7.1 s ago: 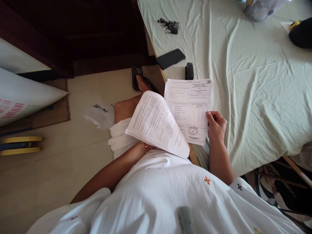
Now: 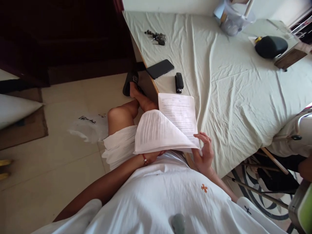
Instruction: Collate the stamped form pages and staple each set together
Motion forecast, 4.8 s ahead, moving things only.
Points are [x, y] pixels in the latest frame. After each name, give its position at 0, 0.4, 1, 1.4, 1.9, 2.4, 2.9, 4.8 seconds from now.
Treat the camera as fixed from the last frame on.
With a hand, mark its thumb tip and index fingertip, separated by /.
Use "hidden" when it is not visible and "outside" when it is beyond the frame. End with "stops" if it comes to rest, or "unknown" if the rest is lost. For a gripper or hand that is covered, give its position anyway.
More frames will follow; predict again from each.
stack of white printed form pages: [170, 125] [180, 124] [191, 122] [197, 114] [195, 114] [195, 114] [194, 113] [191, 116]
right hand: [194, 147]/[196, 137] [208, 133]/[211, 131] [210, 118]/[201, 121] [204, 117]/[205, 116] [202, 117]/[203, 118] [204, 114]/[202, 117] [208, 113]/[205, 114] [216, 99]/[208, 104]

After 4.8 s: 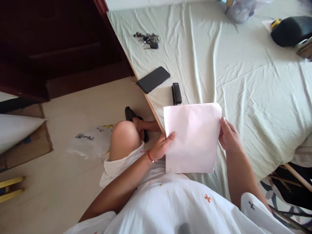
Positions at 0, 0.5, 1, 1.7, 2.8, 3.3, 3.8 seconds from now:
stack of white printed form pages: [192, 138] [193, 136] [195, 138] [196, 138] [198, 135] [198, 134] [200, 132]
left hand: [175, 132]/[181, 132] [170, 116]/[172, 117] [182, 106]/[184, 105] [185, 106]/[182, 111] [172, 109]/[172, 110] [172, 108]/[173, 109] [170, 103]/[173, 102]
right hand: [223, 117]/[213, 120] [207, 116]/[204, 120] [205, 117]/[205, 125] [205, 115]/[205, 125] [208, 110]/[212, 117] [208, 110]/[211, 116] [209, 109]/[213, 114]

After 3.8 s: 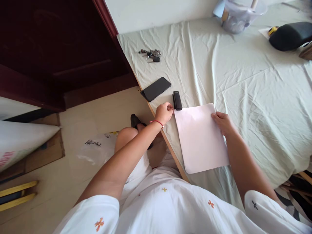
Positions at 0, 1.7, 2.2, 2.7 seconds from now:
stack of white printed form pages: [201, 138] [191, 118] [186, 117] [188, 114]
right hand: [210, 115]/[214, 120] [210, 98]/[206, 103] [199, 107]/[201, 107] [205, 102]/[206, 108]

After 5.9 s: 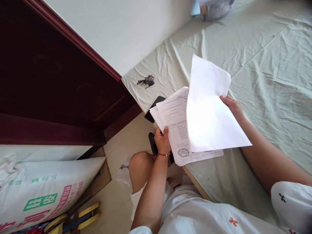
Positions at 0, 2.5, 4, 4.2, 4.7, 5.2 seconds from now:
stack of white printed form pages: [201, 118] [195, 124] [202, 126] [200, 121] [195, 124] [195, 125]
left hand: [166, 127]/[167, 127] [165, 128]/[167, 136] [171, 128]/[165, 124] [171, 128]/[167, 126] [166, 128]/[167, 128] [164, 128]/[168, 130]
right hand: [219, 97]/[217, 96] [208, 104]/[207, 102] [221, 96]/[219, 96] [213, 100]/[214, 98] [208, 105]/[207, 102] [207, 106]/[206, 104]

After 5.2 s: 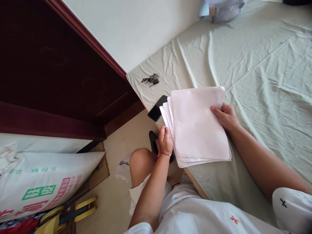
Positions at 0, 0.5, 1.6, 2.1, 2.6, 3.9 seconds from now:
right hand: [210, 108]/[210, 106] [209, 109]/[208, 108] [210, 108]/[208, 107] [210, 108]/[212, 109] [209, 108]/[210, 110] [217, 103]/[215, 104]

